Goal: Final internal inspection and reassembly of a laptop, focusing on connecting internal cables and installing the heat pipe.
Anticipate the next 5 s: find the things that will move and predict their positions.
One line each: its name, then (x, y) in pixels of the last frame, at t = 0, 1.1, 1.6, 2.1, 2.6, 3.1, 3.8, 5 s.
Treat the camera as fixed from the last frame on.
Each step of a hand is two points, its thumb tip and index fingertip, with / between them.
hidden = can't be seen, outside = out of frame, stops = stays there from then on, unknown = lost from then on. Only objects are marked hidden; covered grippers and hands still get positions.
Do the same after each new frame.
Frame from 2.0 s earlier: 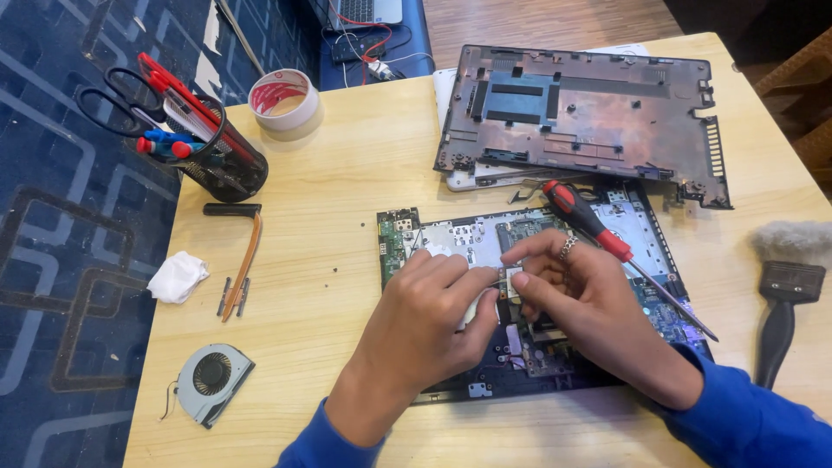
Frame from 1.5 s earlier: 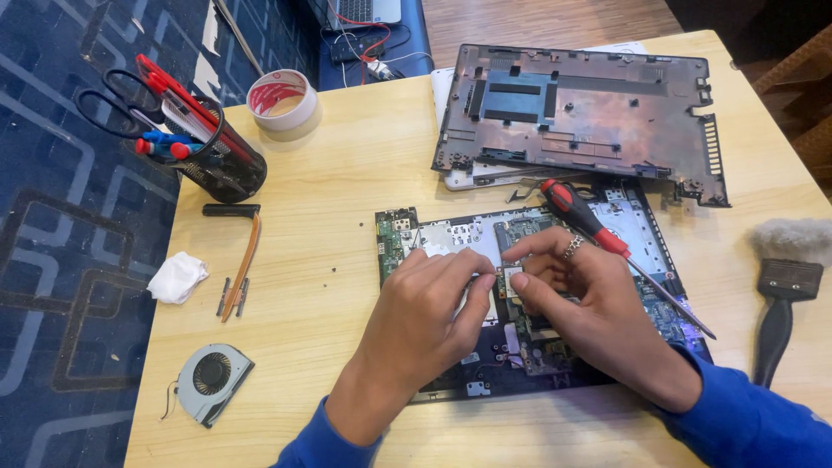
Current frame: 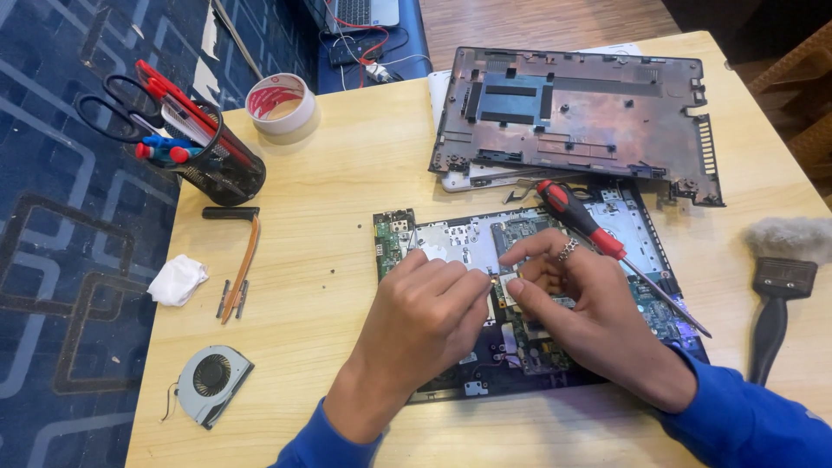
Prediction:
left hand: (481, 280)/(467, 305) (480, 288)/(476, 302) (486, 288)/(480, 298) (465, 292)/(478, 309) (510, 298)/(489, 324) (530, 315)/(491, 331) (480, 280)/(492, 274) (492, 281)/(492, 280)
right hand: (507, 283)/(502, 266) (512, 279)/(508, 263) (511, 277)/(510, 262) (509, 281)/(507, 264) (505, 283)/(505, 264) (504, 287)/(505, 266) (514, 276)/(517, 256) (513, 283)/(521, 264)

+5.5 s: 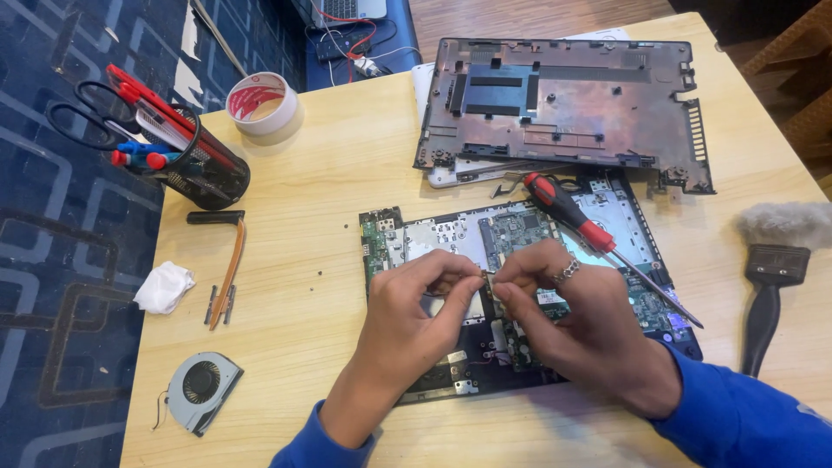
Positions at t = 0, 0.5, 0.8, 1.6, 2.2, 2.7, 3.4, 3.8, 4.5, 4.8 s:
small Wi-Fi card with white label: (493, 281) (496, 288) (492, 294) (488, 312) (502, 293) (520, 261) (544, 267) (528, 291) (535, 292) (536, 288)
left hand: (479, 280)/(478, 278) (481, 286)/(484, 268) (481, 288)/(480, 287) (479, 319)/(477, 319) (457, 278)/(478, 269) (424, 249)/(420, 243) (380, 232)/(372, 231) (431, 256)/(426, 248) (378, 229)/(388, 208) (387, 254)/(401, 246)
right hand: (497, 286)/(502, 285) (503, 295)/(512, 295) (504, 301)/(510, 296) (501, 319)/(509, 316) (502, 288)/(514, 268) (520, 251)/(537, 233) (555, 254)/(556, 237) (528, 281)/(531, 267) (541, 278)/(543, 266) (544, 273)/(546, 262)

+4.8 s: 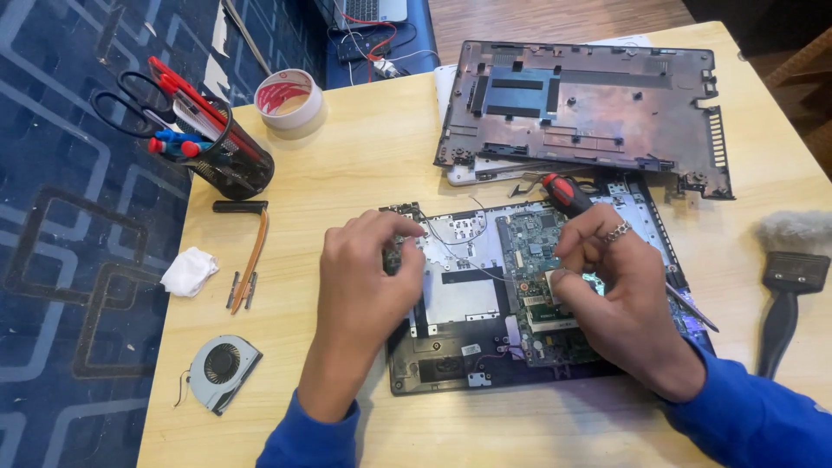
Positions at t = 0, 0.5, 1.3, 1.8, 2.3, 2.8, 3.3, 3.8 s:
small Wi-Fi card with white label: (553, 286) (557, 252) (540, 253) (525, 268) (520, 270) (519, 272) (519, 277) (520, 279)
thin black antenna wire: (464, 242) (449, 226) (432, 232) (428, 233) stops
left hand: (408, 246)/(422, 240) (471, 267)/(470, 209) (504, 280)/(504, 280) (493, 273)/(496, 279) (474, 274)/(482, 295) (480, 277)/(484, 300) (475, 282)/(486, 301) (482, 289)/(486, 304)
right hand: (561, 272)/(564, 260) (561, 238)/(581, 224) (542, 245)/(557, 231) (524, 263)/(539, 241) stops

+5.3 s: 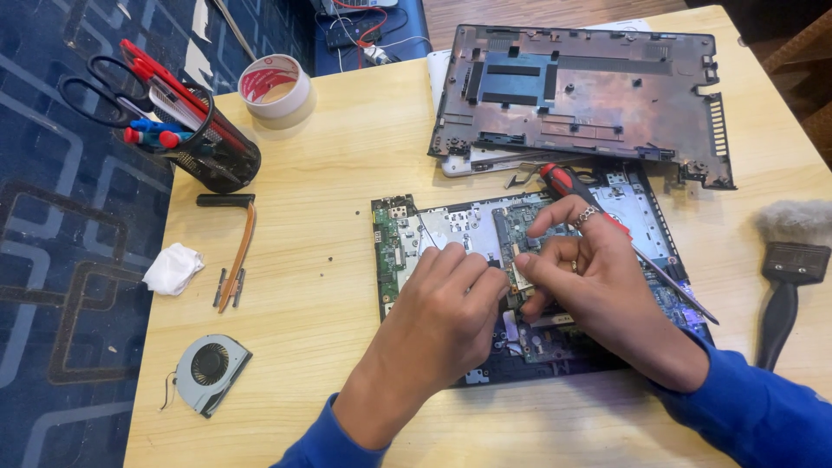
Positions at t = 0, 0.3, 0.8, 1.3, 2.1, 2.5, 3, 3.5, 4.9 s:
small Wi-Fi card with white label: (520, 274) (520, 274) (519, 274) (519, 275) (517, 273) (525, 248) (517, 255) (517, 253) (516, 248)
left hand: (487, 283)/(485, 302) (495, 279)/(487, 301) (490, 286)/(487, 302) (500, 293)/(494, 307) (510, 283)/(497, 316) (481, 262)/(482, 259) (508, 277)/(508, 232) (495, 267)/(499, 240) (498, 269)/(491, 265)
right hand: (517, 257)/(534, 237) (518, 258)/(535, 236) (516, 258)/(533, 239) (513, 260)/(533, 239) (513, 257)/(527, 241) (530, 242)/(547, 222) (527, 257)/(536, 239) (531, 254)/(537, 239) (529, 250)/(543, 231)

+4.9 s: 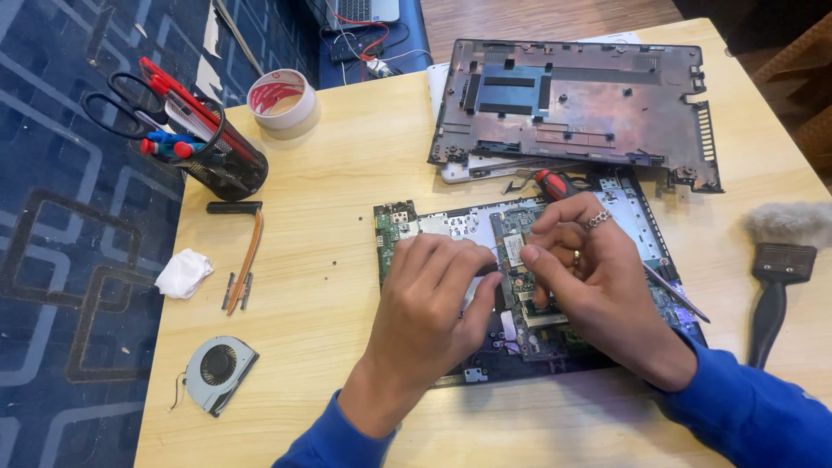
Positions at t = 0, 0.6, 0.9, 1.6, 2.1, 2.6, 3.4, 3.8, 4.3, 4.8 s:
small Wi-Fi card with white label: (514, 250) (504, 258) (500, 263) (477, 250) (481, 242) (482, 232) (486, 238) stops
left hand: (496, 270)/(489, 265) (495, 272)/(496, 244) (501, 276)/(492, 249) (476, 267)/(478, 229) (485, 252)/(482, 225) (481, 246)/(482, 217) (484, 250)/(487, 224) (481, 249)/(482, 224) (482, 252)/(483, 223) (489, 255)/(466, 260)
right hand: (526, 251)/(539, 233) (515, 253)/(512, 235) (509, 264)/(514, 235) (525, 242)/(519, 231) (527, 244)/(514, 246) (526, 244)/(512, 242) (530, 245)/(515, 242) (527, 246)/(516, 247) (526, 245)/(520, 253) (528, 246)/(514, 235)

